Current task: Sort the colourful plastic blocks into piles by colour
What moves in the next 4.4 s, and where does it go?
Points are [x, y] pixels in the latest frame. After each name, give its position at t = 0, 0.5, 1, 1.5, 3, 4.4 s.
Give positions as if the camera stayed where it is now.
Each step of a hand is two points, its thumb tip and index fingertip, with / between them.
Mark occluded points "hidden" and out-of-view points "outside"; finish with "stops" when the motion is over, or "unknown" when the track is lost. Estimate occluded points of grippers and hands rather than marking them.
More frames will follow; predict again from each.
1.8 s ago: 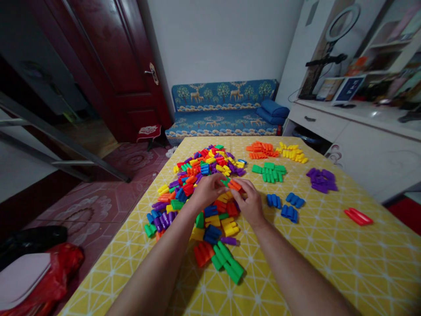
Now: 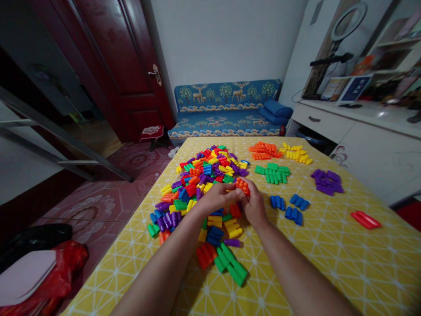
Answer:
bunch of orange blocks: [242, 186] [241, 188] [240, 188] [242, 186] [234, 196] [268, 151]
left hand: [238, 189]/[240, 190] [197, 182]/[203, 168] [203, 173]/[209, 172] [240, 192]/[235, 188] [223, 191]/[230, 188] [221, 190]/[229, 187]
right hand: [239, 189]/[238, 177] [237, 188]/[236, 180] [236, 188]/[236, 181] [249, 182]/[246, 177] [234, 199]/[228, 189] [273, 128]/[273, 135]

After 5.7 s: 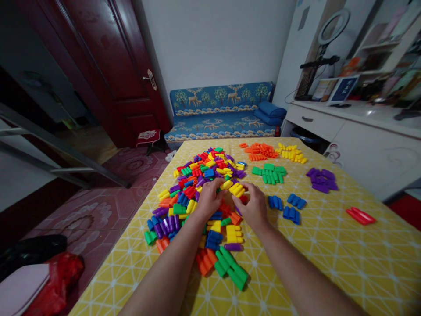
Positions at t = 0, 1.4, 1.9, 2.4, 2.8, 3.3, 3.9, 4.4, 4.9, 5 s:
bunch of yellow blocks: [236, 189] [247, 194] [291, 154] [280, 149] hidden hidden hidden hidden hidden hidden
left hand: [225, 191]/[227, 183] [234, 199]/[236, 196] [235, 198]/[238, 196] [232, 197]/[237, 196] [230, 193]/[234, 195] [241, 244]/[249, 221] [216, 183]/[216, 172] [205, 193]/[214, 180] [216, 178]/[209, 168] [220, 179]/[214, 169]
right hand: [235, 196]/[239, 185] [241, 196]/[244, 188] [291, 144]/[292, 146] [274, 148]/[274, 147] [241, 207]/[231, 196] [242, 198]/[238, 196] [242, 198]/[239, 195] [241, 199]/[238, 196] [242, 197]/[239, 195] [244, 195]/[241, 192]

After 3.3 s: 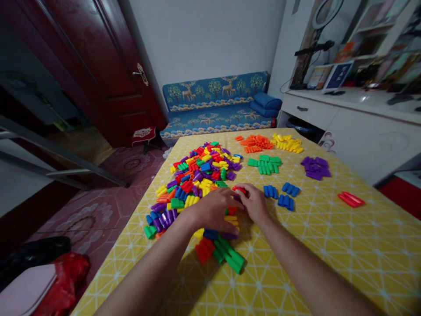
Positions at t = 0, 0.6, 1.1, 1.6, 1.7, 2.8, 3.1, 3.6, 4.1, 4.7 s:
yellow plastic block: hidden hidden hidden [207, 168] [210, 169] [233, 187] [233, 187] [232, 187] stops
left hand: [237, 232]/[244, 210] [212, 177]/[212, 166] [202, 186]/[210, 174] [212, 171]/[204, 162] [215, 172]/[210, 163] [220, 182]/[222, 181] [201, 199]/[206, 189] [194, 202]/[201, 187] [198, 194]/[201, 183] [205, 188]/[207, 185]

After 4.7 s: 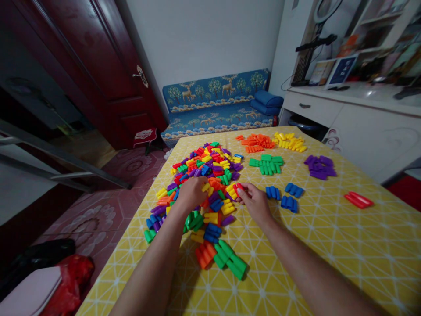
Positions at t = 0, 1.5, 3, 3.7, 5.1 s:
red plastic block: [239, 189] [247, 191] hidden hidden [248, 200]
yellow plastic block: [232, 190] [232, 188] [239, 193] [234, 195] [283, 140]
small yellow plastic block: [206, 187] [200, 177] [223, 188] [219, 185] [217, 181]
left hand: [205, 190]/[207, 187] [211, 172]/[209, 174] [228, 190]/[233, 181] [227, 182]/[225, 168] [229, 188]/[231, 182]
right hand: [237, 188]/[237, 186] [236, 189]/[236, 183] [235, 193]/[232, 189] [231, 197]/[227, 192] [283, 136]/[284, 138]

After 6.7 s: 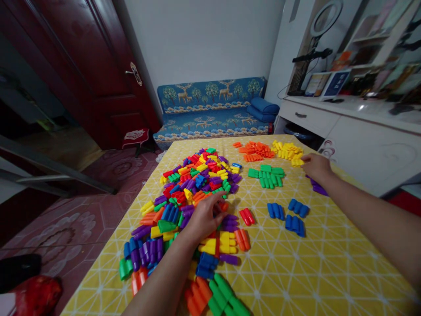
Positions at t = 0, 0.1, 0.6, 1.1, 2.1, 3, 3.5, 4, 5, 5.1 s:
red plastic block: [247, 217] [247, 217] [247, 217] [247, 217] [247, 217] [247, 217] [247, 217] [247, 217] [235, 200] [233, 201]
green plastic block: hidden hidden [219, 192] [221, 197] [297, 179] [291, 180] stops
green plastic block: hidden hidden hidden hidden [218, 198] [226, 203] [255, 178] [254, 172] stops
left hand: [224, 214]/[227, 194] [224, 214]/[227, 194] [224, 211]/[229, 199] [217, 203]/[221, 192] [218, 202]/[220, 193] [222, 208]/[228, 193] [221, 205]/[225, 190] [220, 205]/[225, 190] [221, 207]/[226, 208] [221, 207]/[225, 212]
right hand: [301, 166]/[297, 164] [299, 168]/[295, 167] [266, 178]/[258, 173] [225, 203]/[218, 192] [295, 185]/[295, 179] [228, 207]/[224, 197] [260, 187]/[257, 180] [244, 192]/[249, 179] [233, 202]/[231, 197] [233, 202]/[231, 198]

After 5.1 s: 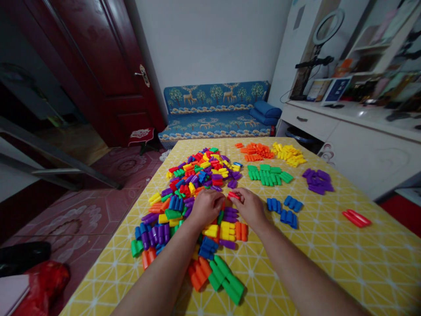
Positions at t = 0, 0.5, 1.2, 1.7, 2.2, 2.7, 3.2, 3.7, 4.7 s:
red plastic block: [234, 196] [234, 192] [225, 197] [223, 195] [225, 190] [337, 212] [341, 215] stops
left hand: [222, 200]/[225, 204] [223, 199]/[221, 207] [213, 186]/[210, 198] [215, 187]/[212, 199] [216, 188]/[212, 200] [216, 188]/[211, 201] [217, 189]/[214, 200] [214, 186]/[213, 195] [178, 182]/[179, 181]
right hand: [233, 196]/[232, 193] [235, 192]/[235, 190] [238, 199]/[240, 202] [228, 204]/[224, 199] [230, 195]/[230, 193] [334, 210]/[339, 204] [318, 205]/[319, 194] [230, 207]/[224, 190] [226, 202]/[217, 192]

